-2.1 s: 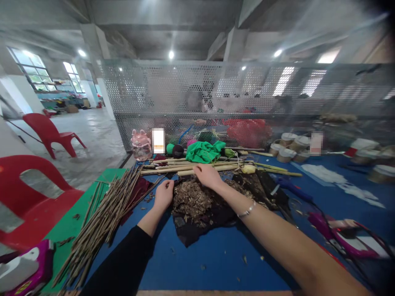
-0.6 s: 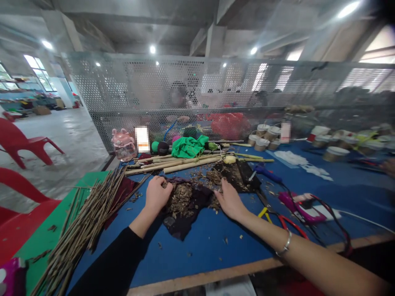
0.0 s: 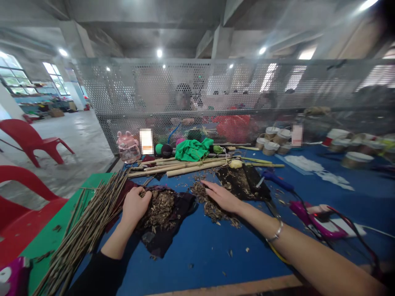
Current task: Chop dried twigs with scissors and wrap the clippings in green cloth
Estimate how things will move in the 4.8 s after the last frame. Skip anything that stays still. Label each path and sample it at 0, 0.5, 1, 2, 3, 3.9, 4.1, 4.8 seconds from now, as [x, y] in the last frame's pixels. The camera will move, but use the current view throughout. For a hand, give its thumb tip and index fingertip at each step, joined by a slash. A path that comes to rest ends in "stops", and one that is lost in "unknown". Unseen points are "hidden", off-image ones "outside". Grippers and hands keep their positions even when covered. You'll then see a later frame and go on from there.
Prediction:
dark cloth holding twig clippings: [164, 218] [164, 217] [165, 217] [164, 218] [169, 216] [170, 211] stops
loose brown twig clippings: [213, 206] [217, 203] [216, 208] [196, 189] hidden hidden hidden hidden
left hand: [148, 192]/[146, 198] [149, 191]/[146, 198] [148, 192]/[146, 197] [147, 190]/[145, 197] [153, 184]/[156, 185] [148, 185]/[149, 194] stops
right hand: [209, 187]/[203, 179] [220, 174]/[217, 170] [208, 190]/[201, 184] [197, 193]/[193, 190] [154, 206]/[152, 190] [180, 184]/[178, 178] [177, 187]/[173, 189] [194, 198]/[190, 197]

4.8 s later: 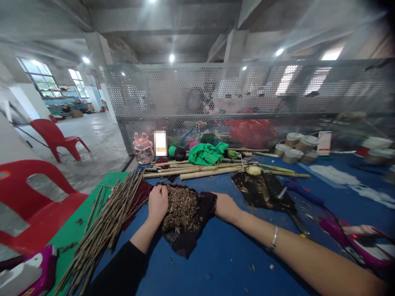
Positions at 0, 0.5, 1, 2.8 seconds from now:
dark cloth holding twig clippings: [185, 215] [180, 218] [181, 220] [244, 193]
left hand: [164, 187]/[165, 196] [164, 187]/[167, 195] [167, 189]/[169, 188] [162, 192]/[157, 182]
right hand: [210, 204]/[205, 203] [186, 188]/[189, 195] [170, 192]/[168, 185] [224, 159]/[225, 153]

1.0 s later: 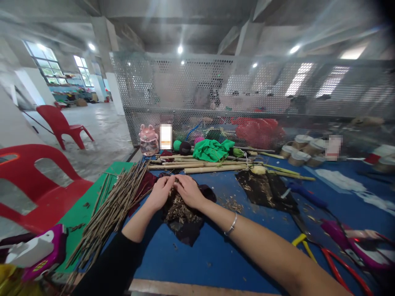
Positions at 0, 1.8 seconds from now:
dark cloth holding twig clippings: [185, 210] [248, 189]
left hand: [173, 180]/[175, 179] [167, 183]/[162, 173]
right hand: [175, 183]/[173, 176] [231, 155]/[232, 149]

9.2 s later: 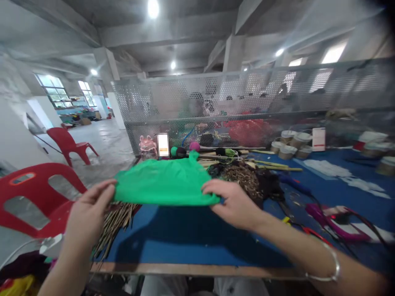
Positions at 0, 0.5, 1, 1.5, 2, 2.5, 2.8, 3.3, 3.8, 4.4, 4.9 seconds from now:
green cloth: [167, 181] [181, 214] [179, 209] [180, 184] [170, 142] [171, 144] [174, 154] [166, 206] [167, 221] [164, 209] [177, 215]
left hand: [118, 186]/[118, 180] [144, 231]/[143, 223] [200, 264]/[200, 256] [175, 207]/[176, 197] [112, 107]/[115, 107] [100, 47]/[108, 68] [115, 78]/[119, 79] [118, 178]/[116, 174] [113, 188]/[118, 178] [182, 204]/[182, 202] [193, 234]/[192, 237]
right hand: [214, 201]/[202, 196] [229, 243]/[228, 245] [254, 235]/[260, 256] [191, 202]/[180, 198] [197, 114]/[191, 115] [189, 132]/[191, 130] [197, 131]/[196, 127] [181, 246]/[165, 237] [204, 199]/[200, 194] [219, 218]/[223, 216] [269, 249]/[267, 251]

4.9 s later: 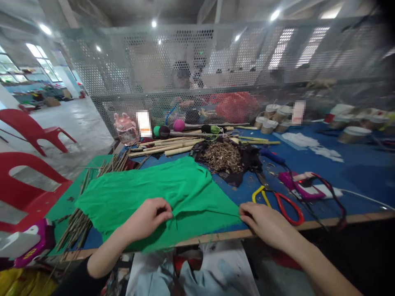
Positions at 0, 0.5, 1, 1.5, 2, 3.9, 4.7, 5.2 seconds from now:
green cloth: [157, 196] [152, 201] [158, 202] [170, 201] [166, 204] [156, 204] [162, 210] [157, 209]
left hand: [173, 212]/[173, 214] [122, 214]/[118, 214] [191, 182]/[187, 170] [190, 181]/[184, 167] [137, 186]/[135, 177] [62, 207]/[68, 201] [90, 183]/[92, 184] [87, 178]/[87, 178]
right hand: [243, 215]/[242, 217] [215, 207]/[216, 212] [224, 211]/[222, 210] [231, 207]/[228, 204] [220, 199]/[221, 190] unknown

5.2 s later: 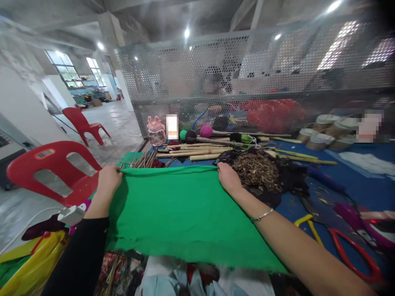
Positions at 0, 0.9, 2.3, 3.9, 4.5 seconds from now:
green cloth: [182, 214] [177, 205] [178, 200] stops
left hand: [122, 172]/[122, 171] [156, 204]/[149, 188] [184, 178]/[177, 168] [239, 165]/[239, 156] [225, 163]/[219, 156]
right hand: [219, 169]/[217, 169] [209, 219]/[213, 196] [237, 170]/[247, 154] [250, 166]/[252, 157] [230, 162]/[237, 152]

